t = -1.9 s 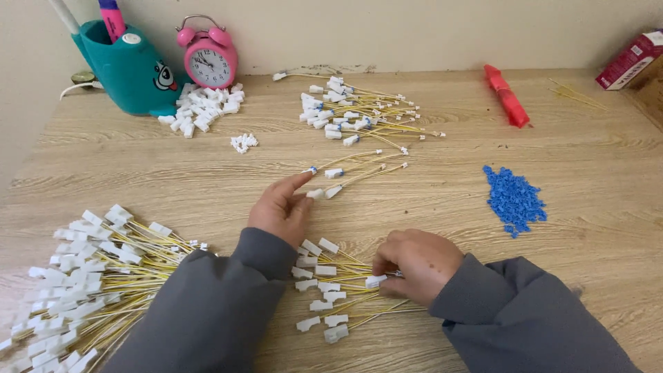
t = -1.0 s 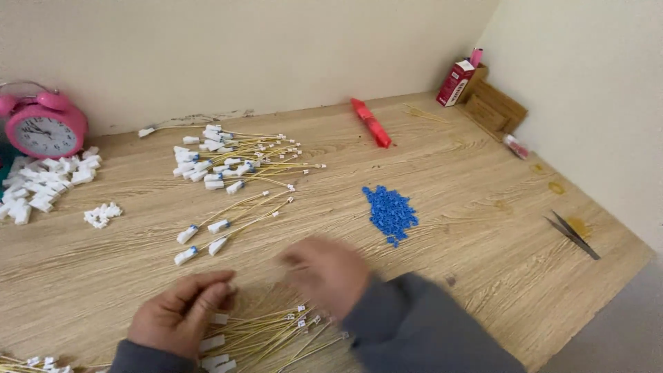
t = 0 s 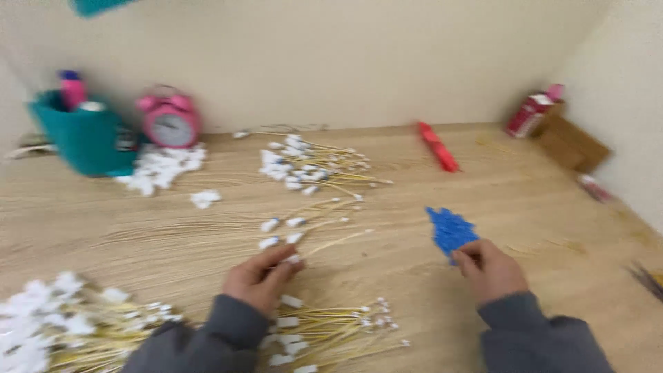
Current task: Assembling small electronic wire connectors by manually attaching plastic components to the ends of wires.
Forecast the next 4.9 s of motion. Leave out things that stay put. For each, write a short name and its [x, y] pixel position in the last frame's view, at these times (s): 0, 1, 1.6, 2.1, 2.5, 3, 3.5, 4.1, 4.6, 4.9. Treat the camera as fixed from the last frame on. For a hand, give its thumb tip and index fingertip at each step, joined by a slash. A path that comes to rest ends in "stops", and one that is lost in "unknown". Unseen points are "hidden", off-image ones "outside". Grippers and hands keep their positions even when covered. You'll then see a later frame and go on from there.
yellow wire with white connectors: [326, 246] [330, 233] [329, 228] [327, 227] [295, 222] [280, 222] stops
yellow wire with white connectors: hidden hidden hidden hidden hidden [299, 296] [319, 273] [304, 257] [310, 242] [309, 247]
small blue plastic clip: [411, 258] [306, 249] [306, 249] [307, 252] [294, 246] [278, 239] [263, 232] stops
left hand: [295, 265]/[293, 253] [296, 269]/[295, 249] [297, 269]/[295, 248] [302, 269]/[300, 254] [273, 254]/[274, 233] [290, 304]/[304, 285] [280, 273]/[294, 262] [268, 254]/[280, 251] [283, 274]/[283, 252] [280, 272]/[284, 254]
right hand: [454, 256]/[456, 261] [313, 257]/[309, 251] [319, 259]/[311, 243] [319, 257]/[311, 249] [305, 306]/[300, 289] [311, 296]/[317, 294] [460, 262]/[462, 256] [450, 269]/[451, 265] stops

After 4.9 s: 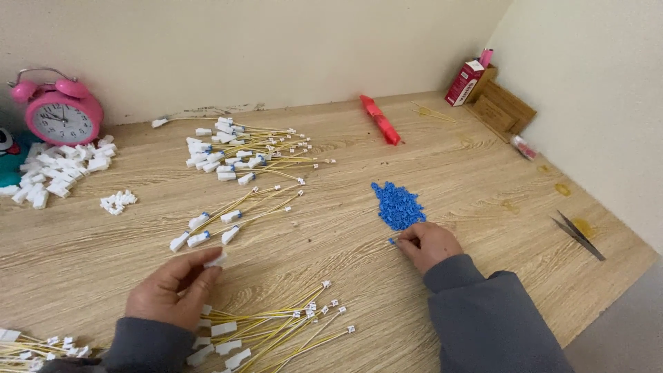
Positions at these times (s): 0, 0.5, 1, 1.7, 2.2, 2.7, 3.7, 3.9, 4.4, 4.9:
yellow wire with white connectors: [247, 241] [263, 242] [252, 231] [262, 226] [248, 229] [240, 219] [240, 223] [249, 224] [257, 232] [251, 240]
small blue plastic clip: hidden hidden [243, 240] [237, 250] [231, 257] [232, 288] [244, 257] [240, 255] stops
left hand: [215, 274]/[217, 253] [225, 268]/[228, 253] [215, 268]/[219, 247] [225, 272]/[226, 252] [223, 270]/[225, 251] [205, 259]/[204, 242] [208, 265]/[207, 246] [214, 268]/[213, 246] [228, 272]/[228, 254] [231, 273]/[230, 256]
right hand: [399, 243]/[401, 238] [349, 233]/[353, 233] [251, 243]/[248, 240] [246, 257]/[239, 247] [243, 260]/[232, 247] [242, 263]/[236, 251] [252, 253]/[241, 249] [251, 255]/[241, 246] [249, 258]/[244, 247] [248, 262]/[241, 254]

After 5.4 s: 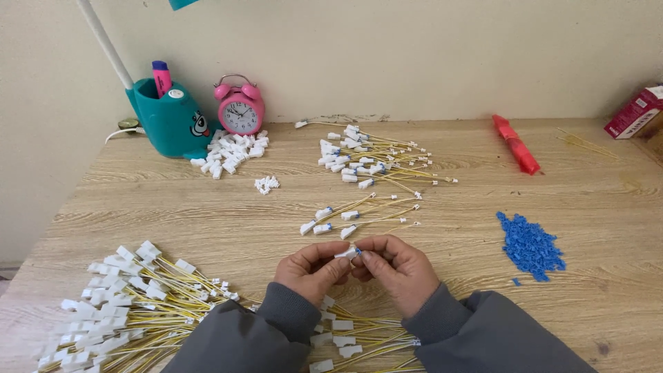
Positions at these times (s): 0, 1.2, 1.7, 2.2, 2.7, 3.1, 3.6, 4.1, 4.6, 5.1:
yellow wire with white connectors: [371, 238] [360, 247] [357, 245] [368, 234] [359, 221] stops
yellow wire with white connectors: hidden hidden hidden hidden hidden hidden [422, 278] [426, 287] [400, 281] [399, 265]
small blue plastic clip: [357, 251] [360, 250] [355, 248] [345, 245] [329, 220] [331, 222] hidden hidden hidden hidden
small blue plastic clip: [516, 281] [516, 281] [516, 281] [516, 281] [516, 281] [516, 281] [516, 281] [516, 281] [480, 272] [439, 262]
left hand: [345, 263]/[346, 248] [345, 264]/[348, 248] [341, 260]/[344, 244] [339, 254]/[340, 240] [326, 251]/[329, 226] [350, 317]/[351, 287] [367, 287]/[376, 273] [378, 304]/[375, 265] [361, 293]/[362, 277] [358, 273]/[357, 263]
right hand: [366, 257]/[357, 247] [367, 257]/[362, 245] [364, 261]/[355, 243] [358, 266]/[348, 239] [390, 255]/[381, 235] outside/[402, 345] [464, 277]/[453, 275] [461, 290]/[448, 283] [515, 279]/[507, 268] [512, 285]/[514, 284]

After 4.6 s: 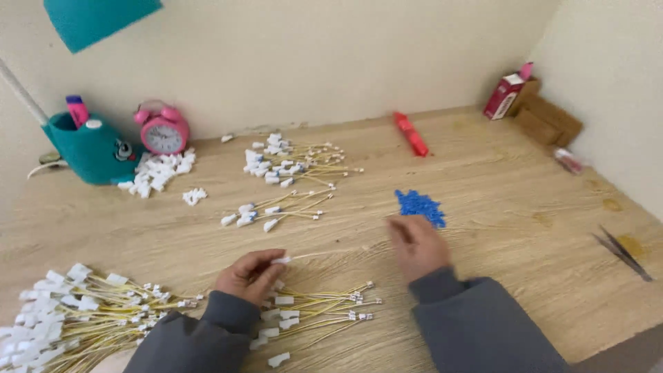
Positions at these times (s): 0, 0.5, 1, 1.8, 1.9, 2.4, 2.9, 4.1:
yellow wire with white connectors: [316, 254] [316, 241] [319, 213] [312, 213] [314, 213] [309, 219] [293, 219] [293, 216]
yellow wire with white connectors: hidden hidden hidden hidden hidden hidden [299, 290] [298, 234]
small blue plastic clip: [375, 233] [339, 230] [297, 225] [291, 228] [290, 230] [283, 233] hidden hidden
left hand: [282, 268]/[282, 255] [279, 253]/[278, 245] [285, 245]/[281, 228] [284, 250]/[286, 236] [282, 249]/[284, 235] [283, 243]/[284, 234] [269, 239]/[267, 223] [269, 248]/[271, 237]
right hand: [395, 232]/[390, 225] [411, 242]/[414, 242] [303, 234]/[303, 221] [300, 237]/[294, 226] [299, 239]/[293, 225] [294, 241]/[285, 231] [303, 291]/[302, 283] [400, 218]/[392, 209]

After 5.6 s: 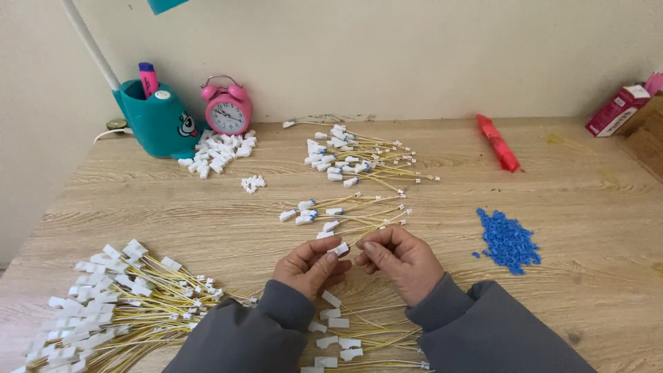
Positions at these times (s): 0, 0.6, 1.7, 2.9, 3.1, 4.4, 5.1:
yellow wire with white connectors: hidden hidden hidden [352, 307] [358, 274] [367, 243] [371, 234]
small blue plastic clip: [359, 246] [366, 246] [352, 245] [330, 237] hidden hidden hidden
small blue plastic clip: [476, 254] [476, 254] [476, 254] [476, 254] [476, 254] [388, 238] [360, 250]
left hand: [332, 260]/[336, 241] [339, 263]/[342, 248] [335, 261]/[337, 244] [325, 248]/[326, 234] [337, 260]/[347, 254] [332, 256]/[333, 244] [345, 269]/[344, 251]
right hand: [371, 248]/[366, 244] [370, 254]/[361, 231] [365, 256]/[354, 241] [349, 304]/[356, 298] [359, 277]/[362, 274] [394, 243]/[394, 240] [365, 256]/[360, 246]

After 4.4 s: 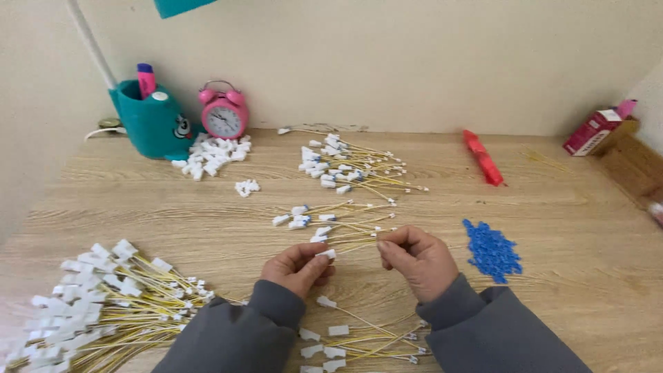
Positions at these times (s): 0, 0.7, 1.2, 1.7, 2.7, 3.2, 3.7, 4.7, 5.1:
yellow wire with white connectors: [357, 248] [362, 239] [364, 241] [372, 244] [352, 244] stops
yellow wire with white connectors: [360, 318] [360, 318] [360, 318] [360, 318] [353, 296] [365, 281] [361, 266] [355, 258] [373, 242]
small blue plastic clip: [379, 241] [351, 253] [347, 253] [345, 256] hidden hidden hidden hidden hidden
left hand: [323, 259]/[325, 248] [336, 272]/[335, 255] [331, 268]/[332, 253] [333, 266]/[333, 254] [325, 267]/[332, 252] [325, 269]/[330, 262] [325, 267]/[327, 255] [318, 257]/[327, 254] [325, 261]/[335, 258]
right hand: [384, 248]/[384, 245] [356, 259]/[352, 250] [356, 262]/[348, 250] [352, 265]/[344, 253] [344, 297]/[353, 297] [421, 249]/[422, 248] [464, 253]/[467, 257] [354, 271]/[347, 255] [357, 269]/[357, 244]

